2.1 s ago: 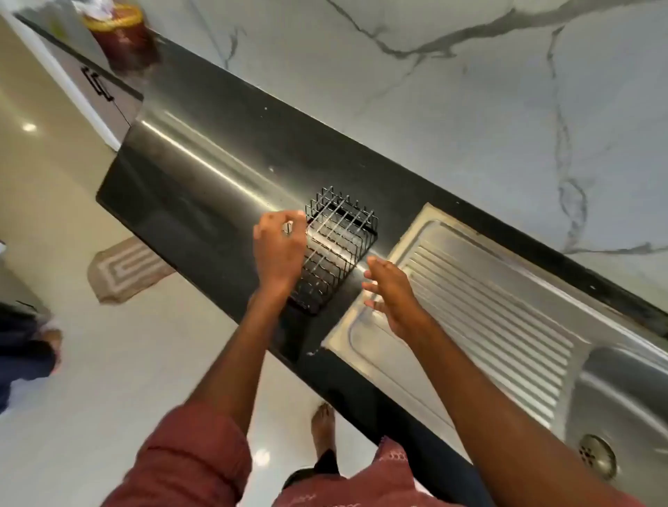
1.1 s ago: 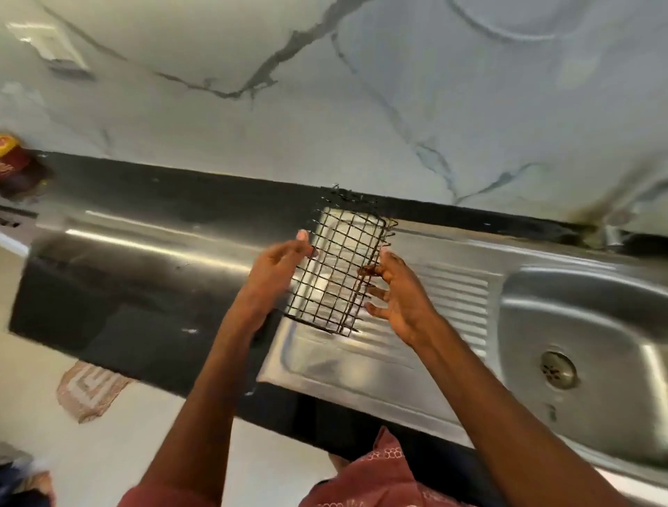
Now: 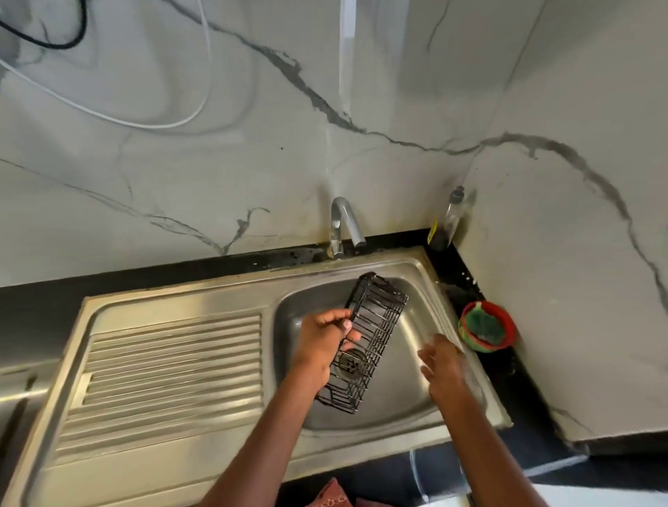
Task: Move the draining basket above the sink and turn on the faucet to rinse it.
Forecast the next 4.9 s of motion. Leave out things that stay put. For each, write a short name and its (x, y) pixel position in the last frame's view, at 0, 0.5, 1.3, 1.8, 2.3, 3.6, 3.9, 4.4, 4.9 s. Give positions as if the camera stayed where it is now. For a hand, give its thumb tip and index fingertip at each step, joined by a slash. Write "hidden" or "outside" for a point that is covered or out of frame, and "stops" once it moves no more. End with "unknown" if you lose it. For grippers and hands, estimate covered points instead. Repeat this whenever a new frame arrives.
black wire draining basket: (361, 341) (360, 330) (370, 306) (361, 309) (373, 305) (366, 296) (374, 305) (380, 306) (368, 304)
left hand: (348, 329)/(353, 316) (358, 331)/(361, 318) (320, 310)/(341, 314) (330, 308)/(345, 312) (328, 292)/(343, 310) (305, 282)/(315, 290) (347, 282)/(347, 285) (359, 292)/(360, 283) (330, 285)/(340, 276)
right hand: (430, 337)/(424, 340) (354, 303)/(381, 288) (369, 335)/(367, 321) (377, 340)/(381, 319) (390, 313)/(396, 310) (378, 277)/(379, 279) (374, 289)/(378, 301) (372, 300)/(376, 295) (389, 262)/(391, 265)

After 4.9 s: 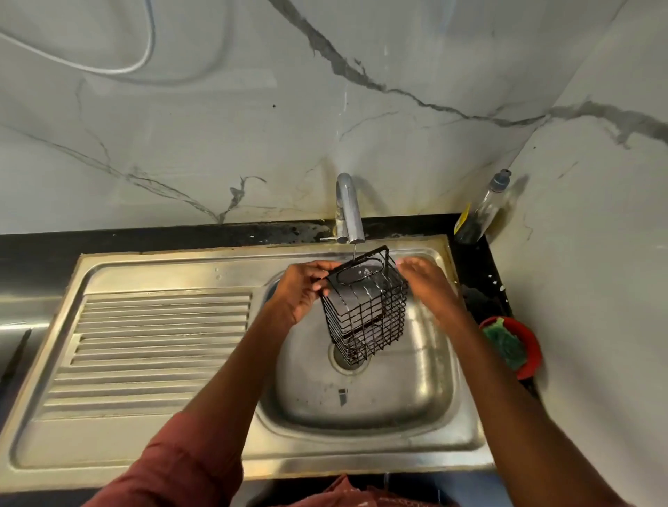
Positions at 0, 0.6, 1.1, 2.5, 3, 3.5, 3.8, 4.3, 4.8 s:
black wire draining basket: (364, 305) (372, 310) (376, 307) (337, 310) (338, 310) (349, 309) (352, 312) (366, 320) (379, 317)
left hand: (322, 279)/(336, 270) (372, 248)/(364, 264) (339, 248)/(344, 252) (304, 265)/(314, 276) (315, 266)/(321, 282) (309, 273)/(316, 282) (307, 279)/(311, 286) (326, 274)/(332, 285) (375, 302)/(354, 265)
right hand: (395, 262)/(398, 263) (391, 275)/(389, 270) (396, 279)/(402, 274) (334, 279)/(331, 260) (349, 264)/(351, 244) (373, 255)/(379, 252) (366, 269)/(377, 255) (355, 264)/(366, 254) (397, 268)/(396, 280)

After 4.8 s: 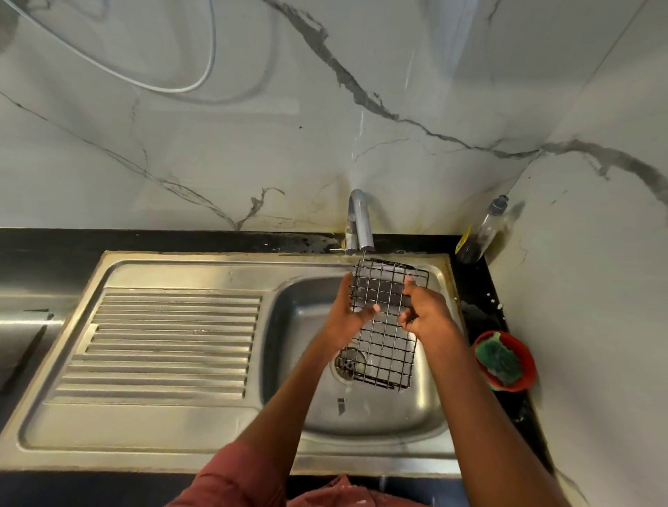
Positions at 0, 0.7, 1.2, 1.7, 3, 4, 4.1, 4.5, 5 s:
black wire draining basket: (383, 324) (376, 308) (371, 305) (363, 306) (352, 312) (356, 316) (358, 317) (363, 317) (355, 322)
left hand: (380, 309)/(362, 273) (357, 294)/(334, 280) (317, 286)/(319, 295) (305, 279)/(321, 294) (289, 287)/(308, 296) (302, 282)/(313, 293) (304, 283)/(315, 295) (309, 282)/(325, 294) (317, 280)/(328, 298)
right hand: (401, 279)/(400, 291) (405, 276)/(403, 290) (422, 296)/(417, 304) (410, 301)/(410, 300) (323, 313)/(326, 284) (361, 297)/(355, 294) (354, 298)/(354, 295) (352, 293)/(350, 291) (361, 296)/(369, 283)

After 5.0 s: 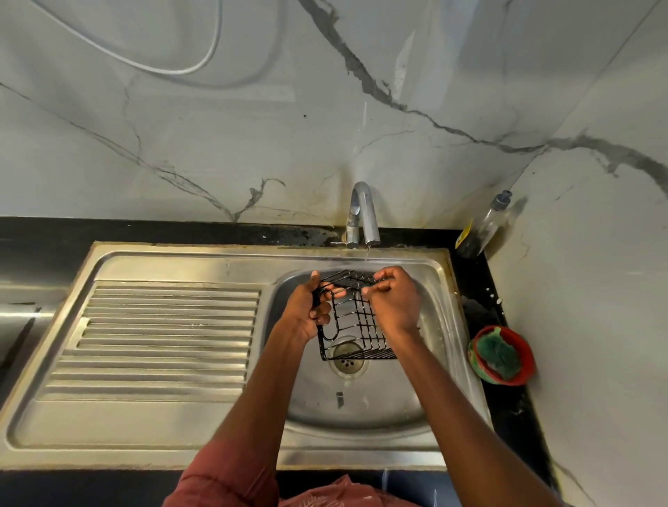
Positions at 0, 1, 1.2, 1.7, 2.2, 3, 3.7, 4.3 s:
black wire draining basket: (358, 316) (383, 298) (381, 299) (376, 306) (376, 315) (365, 337) (342, 309) (367, 304)
left hand: (319, 273)/(331, 291) (356, 261)/(363, 269) (340, 283)/(346, 292) (320, 270)/(328, 288) (375, 293)/(375, 302) (341, 318)/(333, 312) (311, 297)/(317, 296) (330, 312)/(324, 296)
right hand: (364, 289)/(373, 276) (424, 262)/(421, 280) (436, 270)/(420, 289) (430, 303)/(402, 320) (400, 272)/(391, 303) (398, 359)/(397, 317) (374, 316)/(369, 275) (388, 324)/(398, 277)

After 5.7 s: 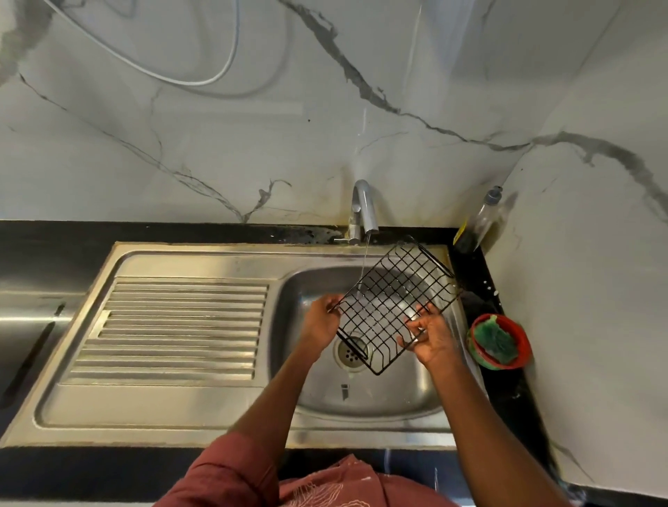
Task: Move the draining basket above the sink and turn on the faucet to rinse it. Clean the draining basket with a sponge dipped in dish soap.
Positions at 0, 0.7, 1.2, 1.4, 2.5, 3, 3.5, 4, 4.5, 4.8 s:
black wire draining basket: (395, 306) (385, 307) (387, 300) (386, 300) (383, 331) (386, 317) (404, 342) (401, 337) (389, 323) (393, 326)
chrome faucet lever: (341, 239) (340, 236) (342, 238) (341, 237) (356, 228) stops
left hand: (339, 316)/(344, 302) (332, 226)/(342, 242) (330, 220)/(347, 236) (330, 219)/(341, 236) (354, 291)/(361, 306) (343, 292)/(362, 304) (361, 303)/(387, 315) (361, 297)/(385, 310) (354, 283)/(376, 297) (359, 284)/(380, 298)
right hand: (409, 331)/(417, 304) (402, 320)/(402, 316) (412, 297)/(402, 312) (413, 298)/(402, 312) (380, 331)/(424, 312) (388, 367)/(419, 314) (507, 333)/(515, 334) (499, 335)/(511, 330) (495, 335)/(508, 326) (507, 329)/(513, 322)

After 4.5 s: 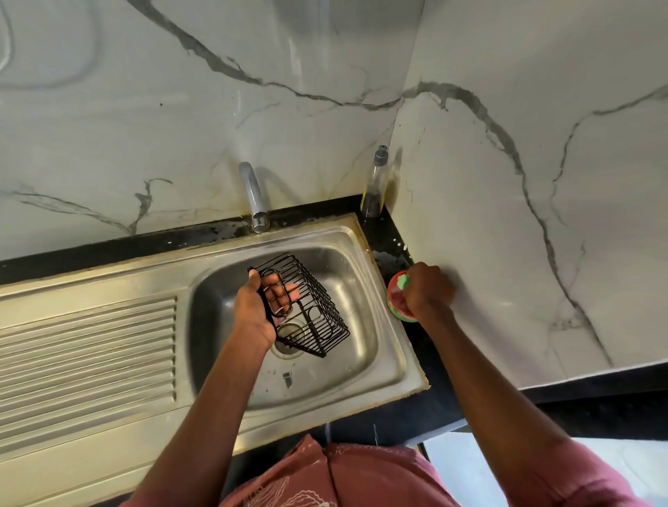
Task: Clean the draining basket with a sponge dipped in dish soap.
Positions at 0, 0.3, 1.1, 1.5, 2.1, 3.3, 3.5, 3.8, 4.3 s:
black wire draining basket: (301, 304) (305, 306) (302, 301) (305, 304) (306, 306) (292, 316) (281, 321) (281, 308) (284, 306)
green sponge: (403, 282) (408, 281) (415, 283) (413, 285) (416, 285) (302, 257) (276, 291) (274, 258) (278, 259)
left hand: (256, 273)/(281, 282) (262, 273)/(285, 282) (265, 267)/(287, 277) (268, 269)/(290, 279) (271, 269)/(293, 281) (242, 257)/(300, 273) (230, 257)/(288, 262) (238, 254)/(292, 261) (230, 257)/(290, 257)
right hand: (406, 288)/(416, 276) (414, 280)/(419, 272) (419, 284)/(414, 273) (413, 283)/(410, 277) (418, 280)/(415, 278) (309, 267)/(299, 244) (282, 300)/(270, 285) (277, 268)/(273, 249) (290, 269)/(275, 251)

